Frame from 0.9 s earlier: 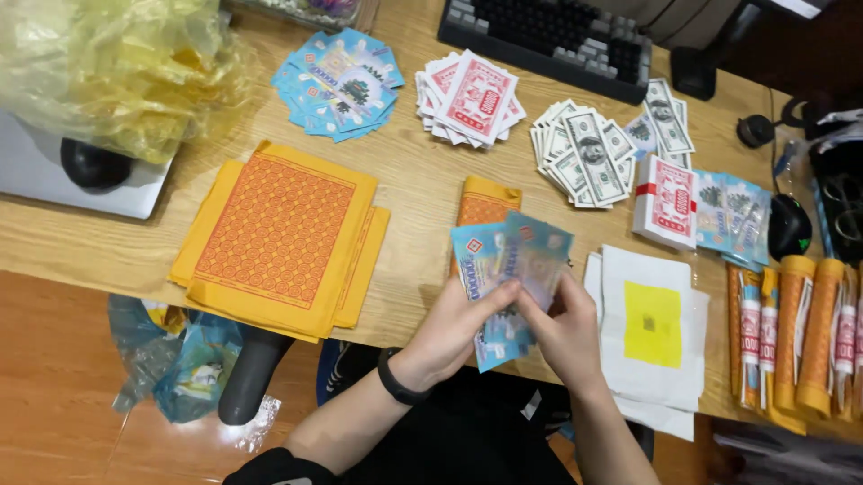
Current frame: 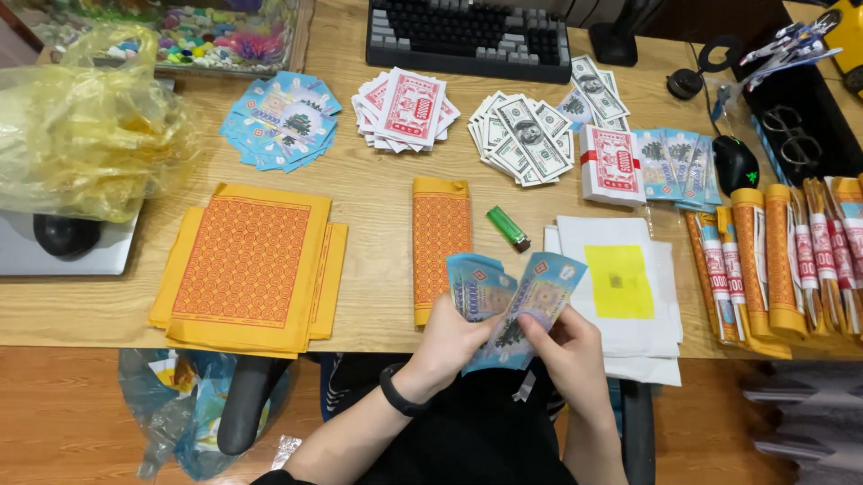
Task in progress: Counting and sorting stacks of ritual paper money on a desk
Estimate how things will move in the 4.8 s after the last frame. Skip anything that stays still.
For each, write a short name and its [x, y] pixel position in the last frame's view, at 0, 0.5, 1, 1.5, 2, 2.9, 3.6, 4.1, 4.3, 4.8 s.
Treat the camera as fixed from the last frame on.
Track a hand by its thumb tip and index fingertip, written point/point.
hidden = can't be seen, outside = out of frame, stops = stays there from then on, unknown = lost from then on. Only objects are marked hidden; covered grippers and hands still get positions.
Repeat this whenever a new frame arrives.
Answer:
blue ritual banknotes: [479, 294] [474, 302] [472, 303] [486, 299] [472, 297] [474, 300] [473, 303] [462, 299] [462, 300] [471, 303]
fan of blue ritual banknotes: [537, 304] [577, 298] [536, 307] [529, 326] [579, 293] [546, 310] [541, 301] [551, 303] [551, 295] [551, 295]
left hand: [517, 315]/[513, 299] [496, 295]/[507, 299] [506, 310]/[506, 291] [520, 322]/[514, 300] [491, 292]/[499, 277] [499, 302]/[502, 287] [507, 309]/[508, 284] [499, 301]/[499, 281] [502, 305]/[502, 278] [503, 303]/[506, 285]
right hand: [524, 319]/[523, 309] [574, 298]/[583, 286] [529, 325]/[535, 299] [525, 318]/[525, 309] [585, 295]/[592, 307] [544, 315]/[548, 295] [541, 303]/[549, 286] [558, 302]/[554, 296] [565, 295]/[573, 303] [544, 300]/[553, 279]

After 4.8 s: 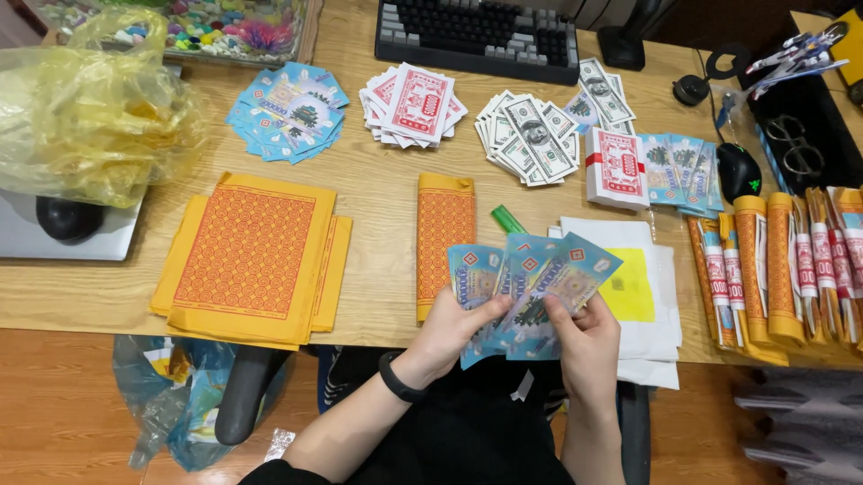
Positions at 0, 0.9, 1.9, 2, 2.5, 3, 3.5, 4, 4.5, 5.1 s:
blue ritual banknotes: [476, 299] [483, 301] [467, 290] [469, 292] [494, 309] [511, 326] [497, 322] stops
fan of blue ritual banknotes: [556, 294] [542, 306] [548, 301] [550, 307] [602, 317] [623, 348] [613, 349] [610, 359] [601, 353] [596, 350]
left hand: [508, 300]/[511, 282] [511, 311]/[512, 290] [497, 277]/[500, 274] [486, 283]/[497, 278] [523, 320]/[522, 313] [545, 347]/[547, 324] [529, 335]/[528, 313] [527, 332]/[528, 304] [531, 331]/[534, 305] [529, 327]/[534, 315]
right hand: [549, 299]/[558, 278] [526, 313]/[524, 298] [538, 300]/[545, 283] [544, 301]/[553, 288] [609, 310]/[609, 278] [609, 348]/[627, 307] [588, 344]/[591, 310] [583, 354]/[584, 323] [582, 355]/[588, 315] [577, 352]/[583, 314]

